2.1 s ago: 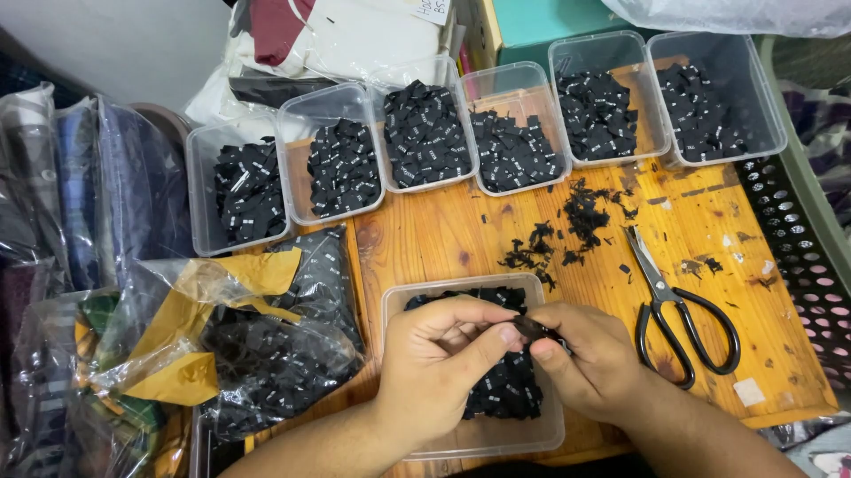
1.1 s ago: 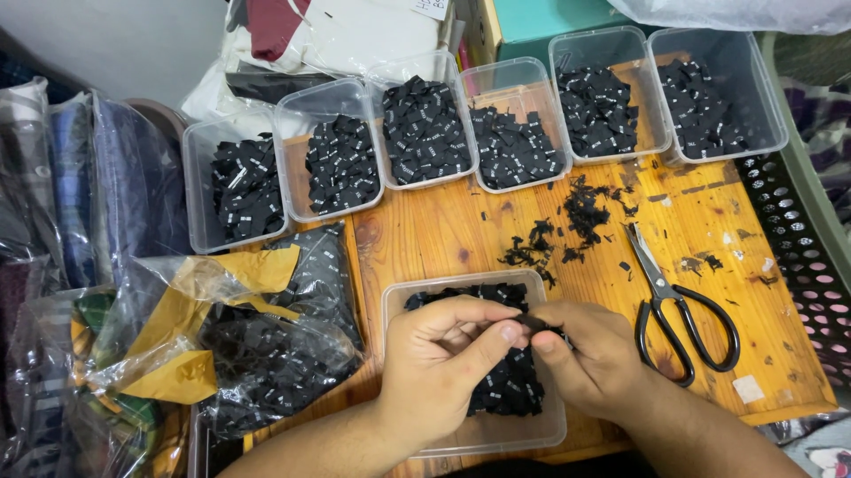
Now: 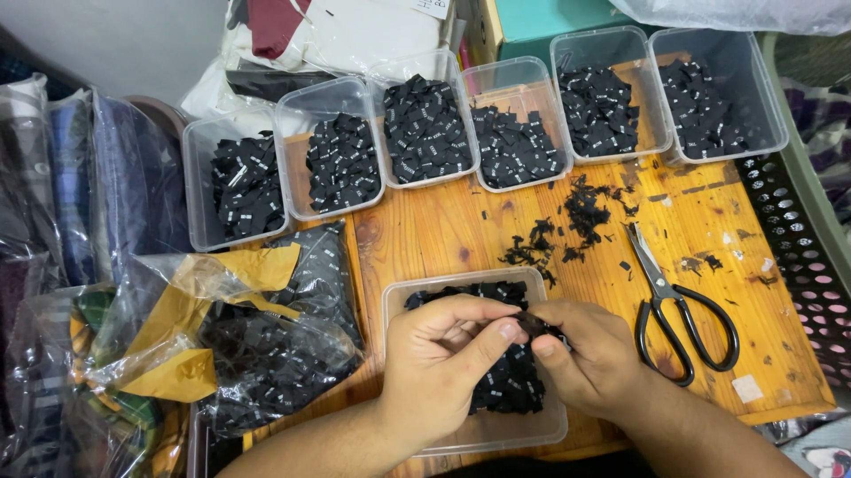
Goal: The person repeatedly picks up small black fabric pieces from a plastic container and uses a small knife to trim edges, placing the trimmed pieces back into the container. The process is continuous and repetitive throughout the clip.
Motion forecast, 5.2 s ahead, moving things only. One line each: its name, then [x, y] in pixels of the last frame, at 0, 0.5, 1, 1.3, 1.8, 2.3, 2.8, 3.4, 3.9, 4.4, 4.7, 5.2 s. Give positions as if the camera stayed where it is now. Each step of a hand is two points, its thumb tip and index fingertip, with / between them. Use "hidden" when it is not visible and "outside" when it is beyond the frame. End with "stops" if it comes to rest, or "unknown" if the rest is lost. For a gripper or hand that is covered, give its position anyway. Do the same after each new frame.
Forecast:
small black thread snips: [551, 332] [552, 333] [552, 333] [554, 333] [583, 322] [593, 310] [588, 304] [585, 280] [587, 276] [584, 281] [583, 292] [572, 320]
small black fabric label: [525, 321] [529, 323] [529, 322] [530, 322] [538, 326] [545, 322] [538, 327] hidden hidden hidden hidden hidden
left hand: [513, 330]/[513, 313] [515, 331]/[514, 315] [518, 333]/[516, 317] [520, 336]/[516, 317] [528, 334]/[539, 312] [504, 322]/[526, 306] [524, 338]/[524, 338] [358, 223]/[320, 175] [436, 339]/[450, 341] [451, 337]/[464, 339] [461, 327]/[481, 316] [484, 339]/[488, 326]
right hand: [540, 343]/[522, 324] [543, 343]/[526, 326] [544, 345]/[525, 325] [541, 343]/[526, 322] [552, 334]/[548, 319] [565, 313]/[563, 322] [579, 320]/[558, 291] [590, 294]/[567, 262] [586, 290]/[569, 257] [578, 292]/[566, 259] [564, 305]/[559, 268] [531, 322]/[526, 291]

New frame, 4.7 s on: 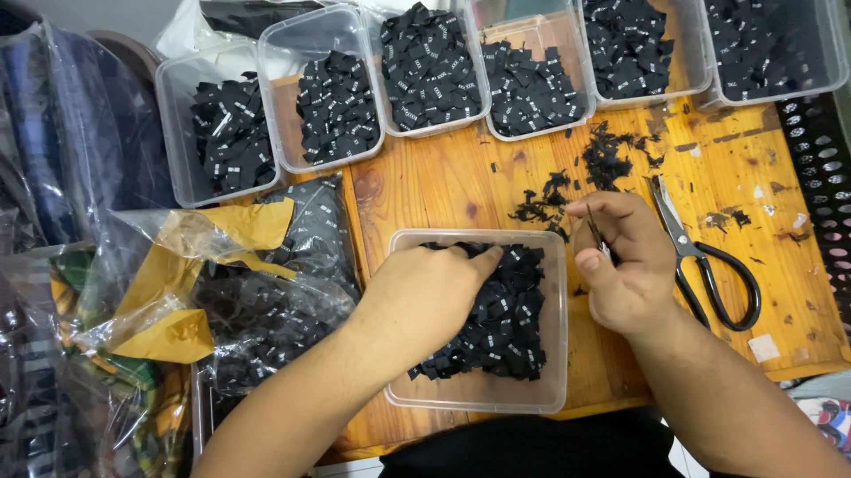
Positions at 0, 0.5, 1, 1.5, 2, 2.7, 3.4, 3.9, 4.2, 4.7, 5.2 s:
small black thread snips: [600, 238] [587, 266] [586, 277] [590, 281] [599, 279] [589, 283] [559, 280] stops
small black fabric label: hidden [497, 277] [510, 287] [523, 273] [527, 278] [533, 265] [533, 264] [535, 270] stops
left hand: [469, 275]/[489, 265] [494, 286]/[499, 273] [503, 311]/[509, 288] [524, 287]/[505, 289] [535, 291]/[522, 282] [533, 280]/[535, 259] [527, 268]/[526, 262] [530, 275]/[529, 268] [528, 275]/[528, 271] [528, 276]/[528, 275] [530, 279]/[532, 281]
right hand: [579, 251]/[574, 213] [543, 269]/[539, 237] [539, 272]/[535, 269] [541, 293]/[540, 269] [551, 283]/[549, 255] [545, 284]/[542, 270] [558, 298]/[531, 272] stops

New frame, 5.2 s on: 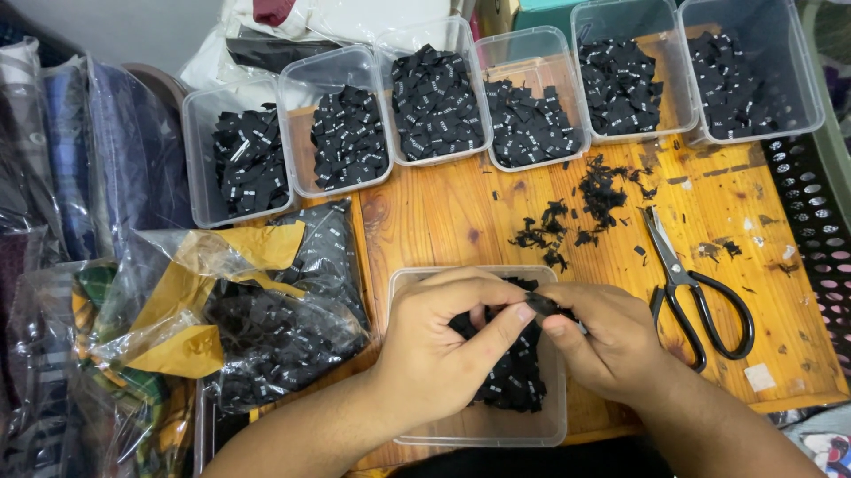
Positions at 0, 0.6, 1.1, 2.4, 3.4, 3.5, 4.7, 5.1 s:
small black thread snips: [555, 311] [582, 228] [583, 222] [574, 229] [564, 244] [564, 244] [571, 290] [573, 290]
small black fabric label: [536, 303] [520, 279] [462, 219] hidden hidden hidden hidden hidden
left hand: [529, 306]/[530, 308] [513, 288]/[519, 247] [451, 237]/[471, 233] [419, 310]/[439, 317] [466, 303]/[490, 268] [468, 301]/[482, 282] [495, 313]/[508, 290] [465, 281]/[485, 272]
right hand: [551, 325]/[530, 303] [590, 241]/[560, 247] [590, 243]/[561, 240] [581, 248]/[556, 242] [568, 261]/[547, 246] [567, 264]/[548, 249] [533, 296]/[526, 274] [540, 288]/[538, 284]

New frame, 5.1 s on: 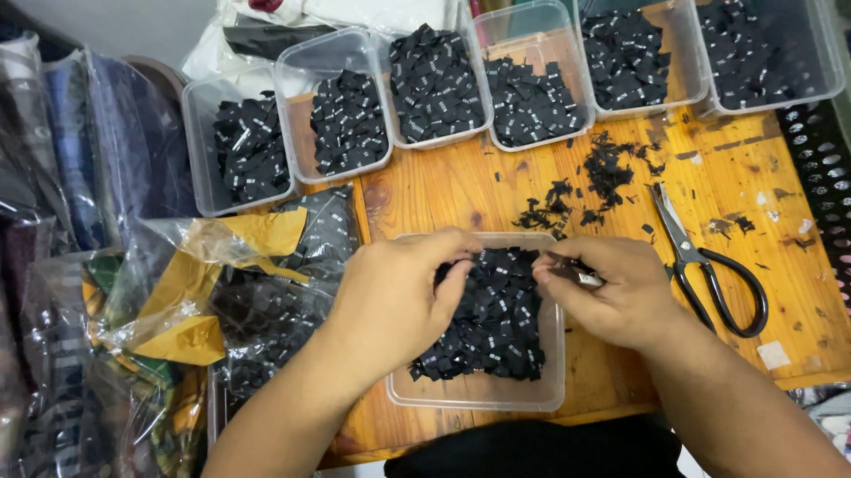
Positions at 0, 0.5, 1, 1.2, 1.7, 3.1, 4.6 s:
small black thread snips: [573, 270] [574, 264] [569, 263] [568, 264] [573, 266] [575, 262] [519, 320]
small black fabric label: hidden hidden hidden hidden [513, 300] [472, 294] [488, 313]
left hand: [463, 263]/[484, 253] [469, 285]/[472, 266] [479, 272]/[477, 285] [491, 269]/[496, 279] [510, 300]/[519, 296] [472, 302]/[474, 285] [474, 315]/[478, 308]
right hand: [540, 269]/[538, 265] [539, 267]/[535, 252] [541, 260]/[536, 246] [542, 259]/[533, 244] [544, 264]/[534, 247] [545, 272]/[545, 241] [509, 339]/[485, 305]

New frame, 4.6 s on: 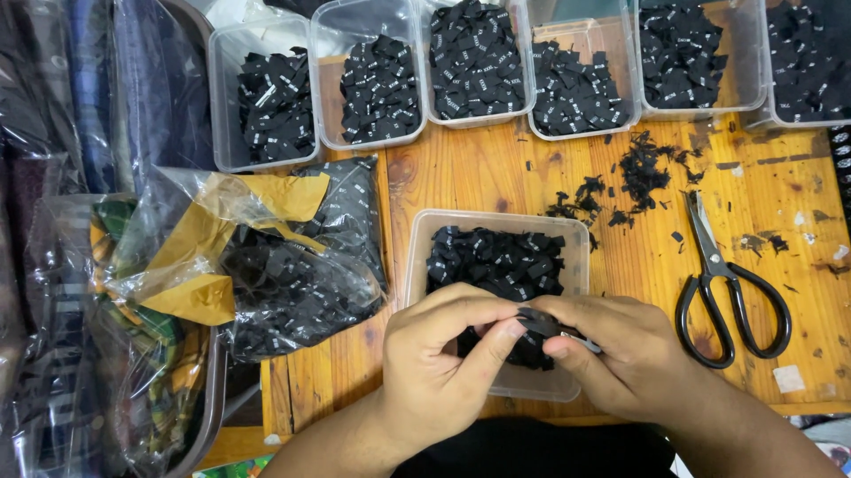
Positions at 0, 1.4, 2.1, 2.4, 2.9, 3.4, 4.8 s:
small black thread snips: [561, 331] [595, 282] [638, 241] [639, 225] [621, 256] [605, 274] [586, 316]
small black fabric label: [533, 320] [525, 296] hidden hidden hidden [505, 297] [497, 302]
left hand: [518, 322]/[522, 313] [518, 317]/[520, 273] [500, 309]/[532, 285] [504, 313]/[519, 299] [508, 318]/[516, 312] [499, 308]/[496, 304] [497, 307]/[496, 289]
right hand: [551, 350]/[522, 309] [602, 301]/[565, 279] [657, 228]/[600, 197] [655, 245]/[642, 209] [609, 269]/[626, 212] [603, 289]/[590, 235] [583, 334]/[554, 299]

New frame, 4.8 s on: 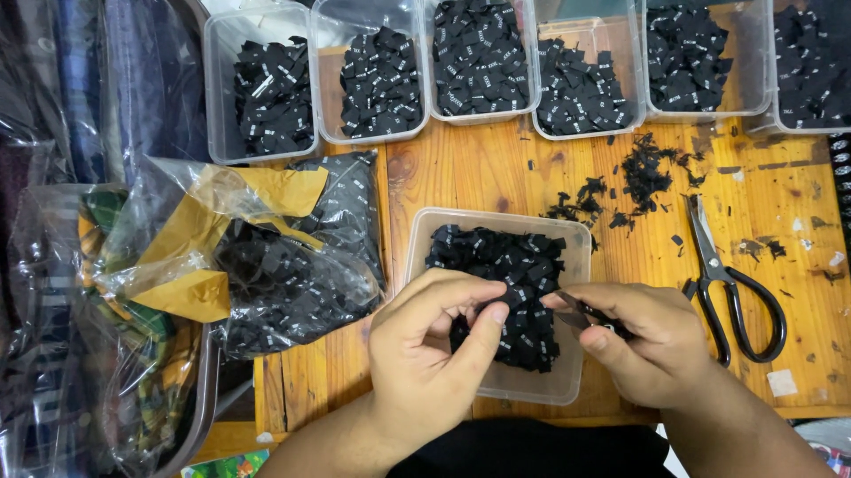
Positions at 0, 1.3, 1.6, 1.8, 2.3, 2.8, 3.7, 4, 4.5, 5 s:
small black thread snips: [590, 316] [553, 335] [553, 335] [552, 336] [557, 334] stops
small black fabric label: [503, 301] [530, 336] [530, 336] [530, 337] [534, 333] stops
left hand: [503, 306]/[502, 288] [512, 329]/[515, 319] [513, 328]/[514, 328] [513, 328]/[514, 328] [520, 332]/[522, 325] [521, 332]/[522, 324] [517, 327]/[521, 319] [518, 327]/[519, 320] [520, 328]/[525, 323] [523, 332]/[527, 327]
right hand: [587, 335]/[557, 298] [543, 357]/[534, 331] [544, 357]/[535, 333] [542, 356]/[533, 333] [546, 353]/[534, 328] stops

